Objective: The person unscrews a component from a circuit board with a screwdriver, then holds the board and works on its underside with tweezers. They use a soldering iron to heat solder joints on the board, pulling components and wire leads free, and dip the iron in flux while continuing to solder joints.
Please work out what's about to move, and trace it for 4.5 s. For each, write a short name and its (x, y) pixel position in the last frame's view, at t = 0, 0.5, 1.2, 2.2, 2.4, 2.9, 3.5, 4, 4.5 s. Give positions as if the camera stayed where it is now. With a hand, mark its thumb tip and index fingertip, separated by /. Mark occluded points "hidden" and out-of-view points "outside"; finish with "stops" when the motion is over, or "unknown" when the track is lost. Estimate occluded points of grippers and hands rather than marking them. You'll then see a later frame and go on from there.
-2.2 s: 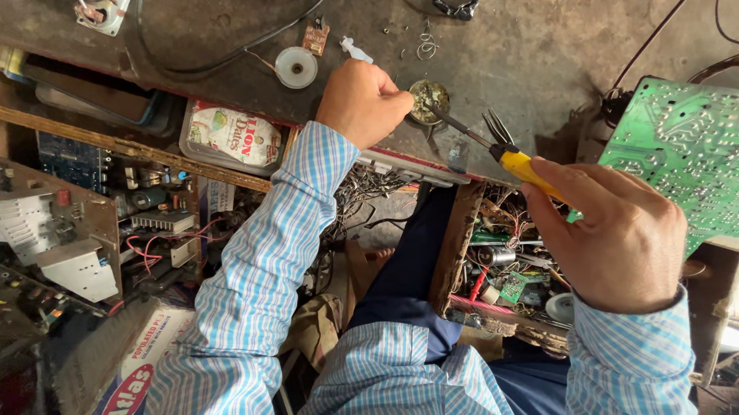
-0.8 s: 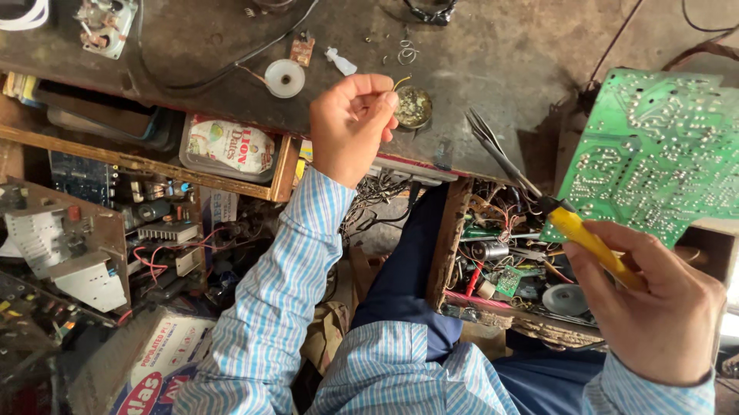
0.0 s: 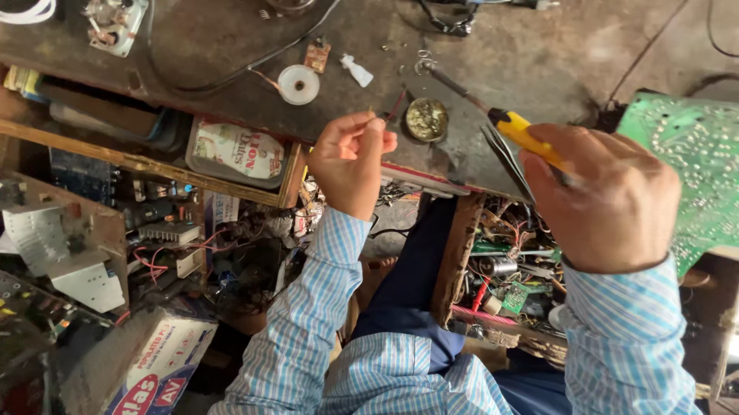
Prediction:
yellow-handled soldering iron: (508, 123) (486, 118) (626, 288) (636, 326) (629, 317) (633, 303) (605, 297) (603, 290) (593, 284)
short yellow wire: (371, 112) (381, 116) (373, 119) hidden hidden hidden hidden (606, 176) (605, 178)
left hand: (377, 124)/(373, 118) (387, 129)/(370, 127) (385, 135)/(383, 123) (606, 176)/(609, 173) (603, 170)/(605, 167) (603, 176)/(608, 170) (595, 175)/(603, 171) stops
right hand: (531, 142)/(542, 131) (506, 143)/(512, 126) (632, 327)/(662, 317) (631, 349)/(662, 345) (625, 343)/(656, 336) (629, 335)/(661, 328) (598, 325)/(626, 314) (596, 317)/(624, 305) (588, 313)/(609, 300)

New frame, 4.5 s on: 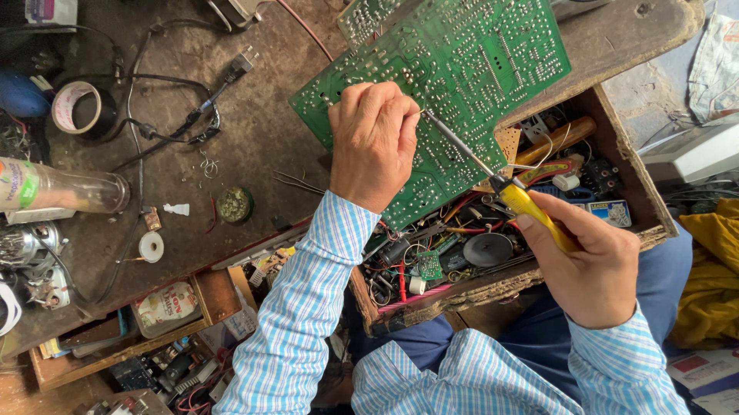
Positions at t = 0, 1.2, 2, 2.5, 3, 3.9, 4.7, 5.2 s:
yellow-handled soldering iron: (510, 191) (556, 189) (616, 189) (630, 198) (633, 213) (553, 222) (492, 75) (571, 135)
short yellow wire: (421, 112) hidden (419, 110) (405, 113) (407, 111) (421, 115) (433, 123) (428, 120)
left hand: (419, 116)/(415, 108) (418, 115)/(413, 108) (414, 112)/(411, 107) (373, 100)/(371, 92) (398, 119)/(388, 120) (412, 125)/(414, 118) (430, 120)/(419, 107) (425, 126)/(419, 111)
right hand: (525, 220)/(536, 194) (572, 218)/(588, 193) (624, 217)/(646, 196) (634, 227)/(653, 201) (640, 244)/(653, 221) (556, 248)/(573, 218) (441, 132)/(473, 112) (560, 167)/(560, 140)

